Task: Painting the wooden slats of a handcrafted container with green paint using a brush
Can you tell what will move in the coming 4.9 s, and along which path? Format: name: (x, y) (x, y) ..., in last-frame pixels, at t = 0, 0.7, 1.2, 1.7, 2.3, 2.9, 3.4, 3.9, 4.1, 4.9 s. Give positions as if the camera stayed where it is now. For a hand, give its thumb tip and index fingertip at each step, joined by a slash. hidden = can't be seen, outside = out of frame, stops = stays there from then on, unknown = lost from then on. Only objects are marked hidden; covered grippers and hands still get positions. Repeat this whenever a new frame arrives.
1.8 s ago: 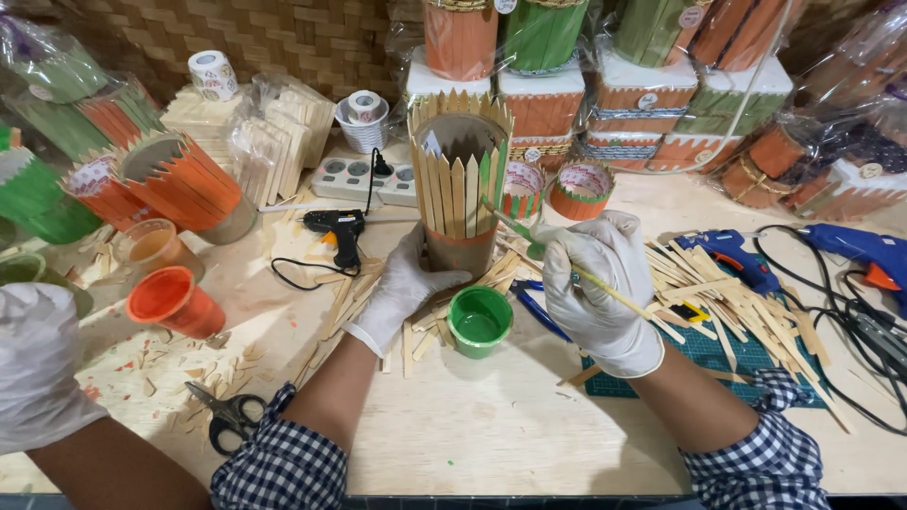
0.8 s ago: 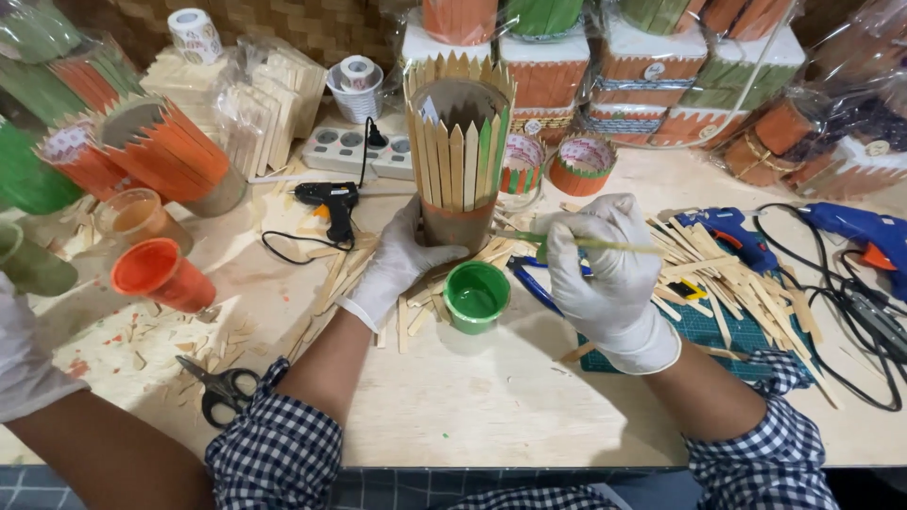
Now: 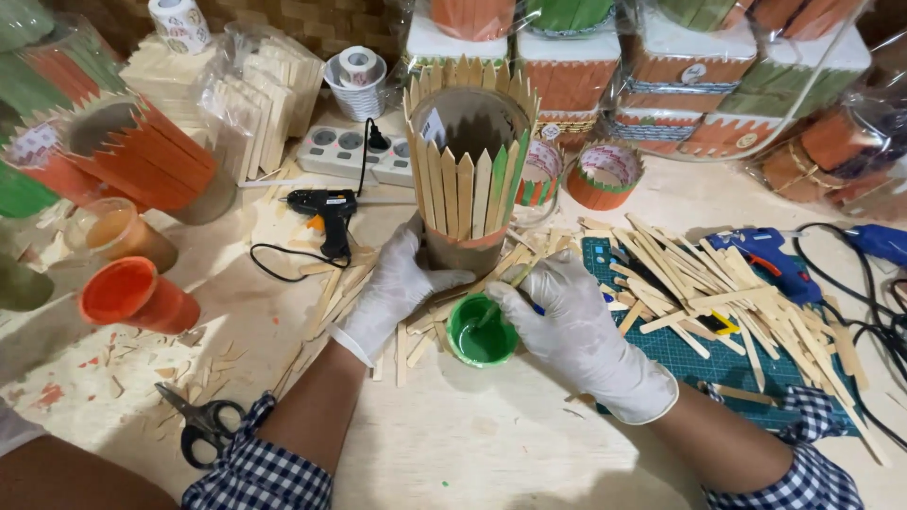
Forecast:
green and yellow paintbrush: (522, 278) (553, 262) (568, 256) (576, 245) (564, 238) (608, 225) (636, 228) (639, 234) (621, 249) (618, 269)
right hand: (487, 283)/(510, 312) (530, 257)/(531, 295) (549, 244)/(538, 281) (560, 215)/(554, 247) (540, 215)/(551, 240) (623, 188)/(604, 210) (631, 201)/(614, 210) (629, 206)/(625, 209) (609, 230)/(606, 224) (619, 259)/(613, 238)

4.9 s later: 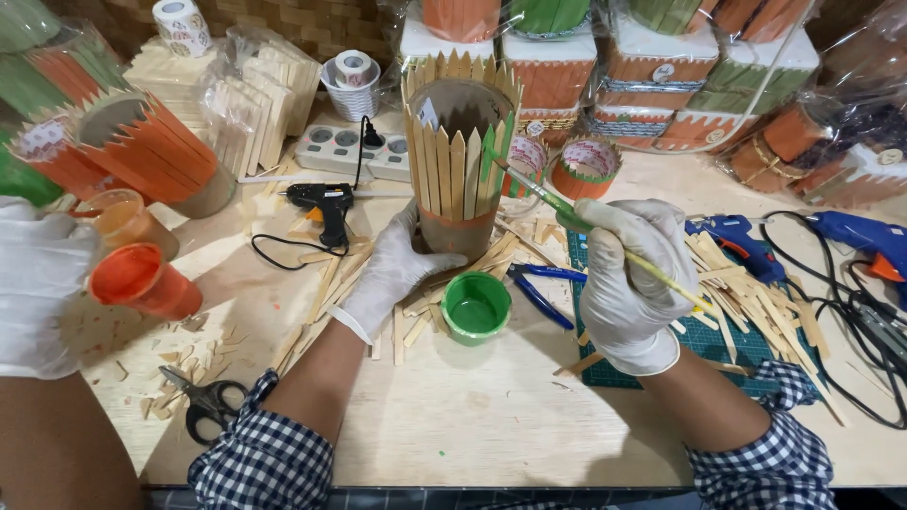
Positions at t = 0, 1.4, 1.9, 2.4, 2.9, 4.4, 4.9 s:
left hand: (476, 260)/(450, 200) (484, 259)/(453, 216) (479, 240)/(452, 202) (484, 259)/(452, 222) (479, 258)/(455, 214) (476, 260)/(453, 218) (473, 241)/(454, 201)
right hand: (595, 223)/(591, 208) (576, 217)/(575, 209) (584, 222)/(582, 198) (589, 212)/(584, 205) (606, 202)/(609, 201) (571, 211)/(576, 214) (580, 219)/(586, 221)

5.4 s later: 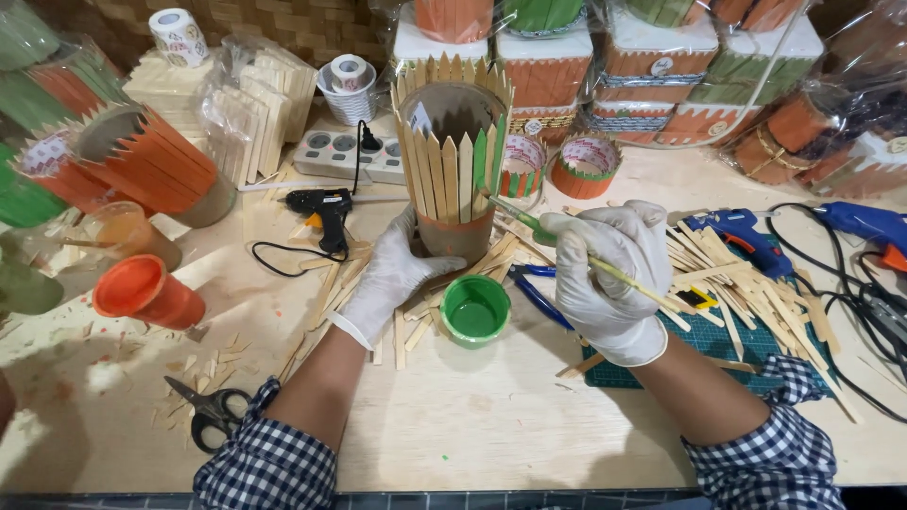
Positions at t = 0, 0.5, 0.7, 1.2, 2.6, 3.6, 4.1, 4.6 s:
green and yellow paintbrush: (578, 252) (586, 252) (576, 255) (646, 255) (522, 281) (543, 257) (574, 276) (579, 287)
right hand: (562, 224)/(562, 222) (571, 224)/(575, 218) (553, 232)/(549, 233) (635, 219)/(619, 226) (497, 286)/(497, 281) (535, 241)/(532, 243) (569, 264)/(557, 268) (584, 279)/(574, 284)

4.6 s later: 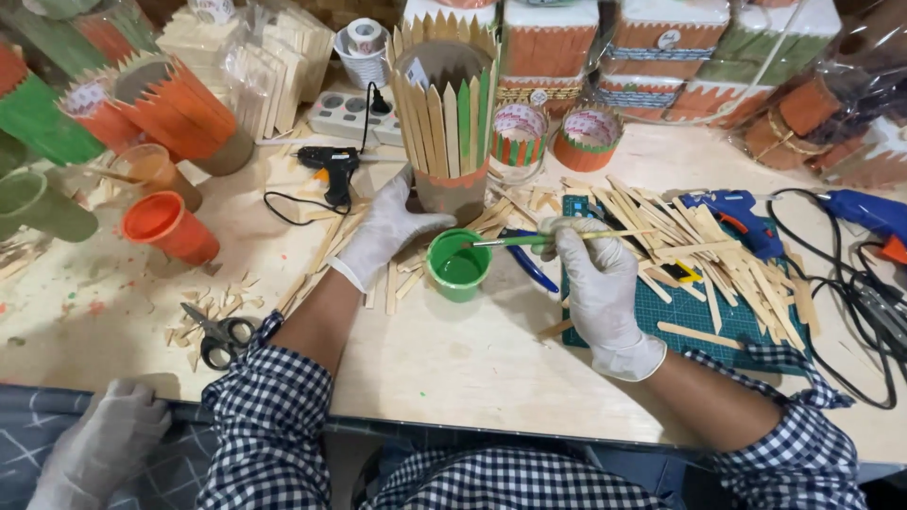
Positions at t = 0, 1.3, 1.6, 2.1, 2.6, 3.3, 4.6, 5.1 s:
green and yellow paintbrush: (556, 238) (550, 240) (589, 202) (586, 175) (572, 176) (559, 178) (601, 126) (567, 143)
left hand: (471, 223)/(444, 181) (469, 220)/(445, 177) (467, 218)/(444, 166) (458, 215)/(439, 155) (473, 214)/(444, 173) (473, 215)/(445, 173) (458, 219)/(440, 160) (455, 222)/(439, 156)
right hand: (560, 231)/(551, 235) (543, 233)/(540, 230) (579, 194)/(574, 190) (591, 173)/(583, 170) (565, 169)/(564, 168) (552, 173)/(550, 168) (599, 108)/(570, 126) (557, 132)/(542, 137)

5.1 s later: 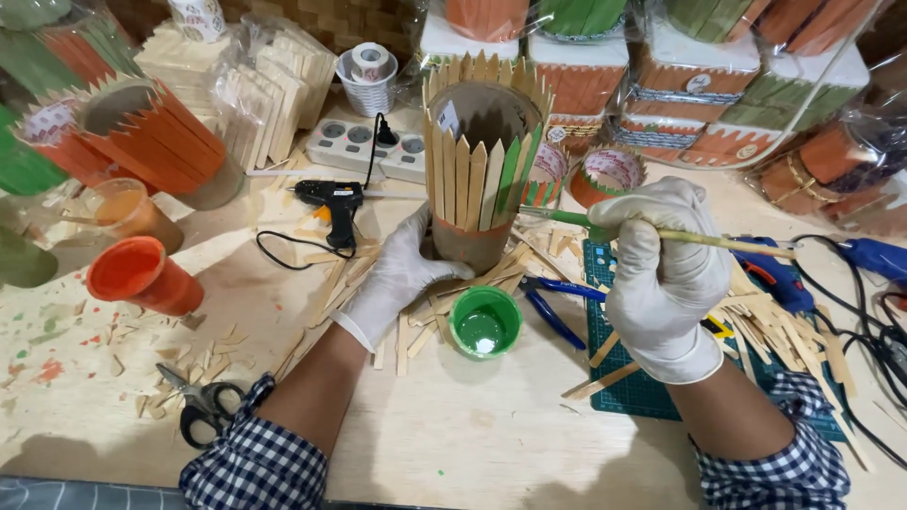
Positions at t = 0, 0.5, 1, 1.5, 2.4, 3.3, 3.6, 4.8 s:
green and yellow paintbrush: (645, 231) (657, 234) (627, 256) (620, 248) (619, 271) (605, 284) (615, 261) (539, 293)
left hand: (473, 276)/(454, 202) (494, 274)/(464, 223) (497, 277)/(467, 223) (500, 274)/(465, 221) (491, 278)/(463, 228) (495, 278)/(466, 232) (492, 275)/(463, 233) (491, 271)/(457, 223)
right hand: (639, 221)/(608, 217) (662, 222)/(635, 210) (616, 222)/(602, 214) (609, 237)/(593, 222) (606, 253)/(590, 251) (607, 239)/(624, 253) (608, 238)/(589, 229) (515, 289)/(514, 298)

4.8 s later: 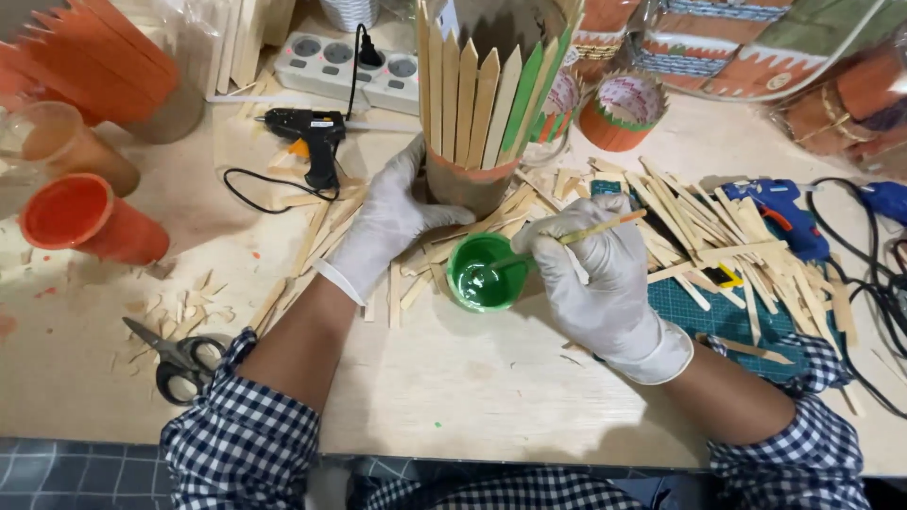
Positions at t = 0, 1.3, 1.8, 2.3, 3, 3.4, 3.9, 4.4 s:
green and yellow paintbrush: (556, 244) (592, 222) (676, 196) (666, 197) (641, 203) (642, 219) (640, 210) (647, 221)
left hand: (496, 217)/(457, 161) (478, 226)/(449, 134) (475, 224)/(447, 137) (477, 222)/(449, 135) (476, 223)/(451, 133) (477, 223)/(450, 133) (476, 224)/(452, 133) (476, 223)/(457, 141)
right hand: (528, 239)/(526, 249) (582, 215)/(557, 233) (678, 185)/(651, 178) (667, 188)/(649, 178) (632, 188)/(618, 180) (634, 212)/(624, 201) (632, 194)/(616, 190) (640, 209)/(624, 200)

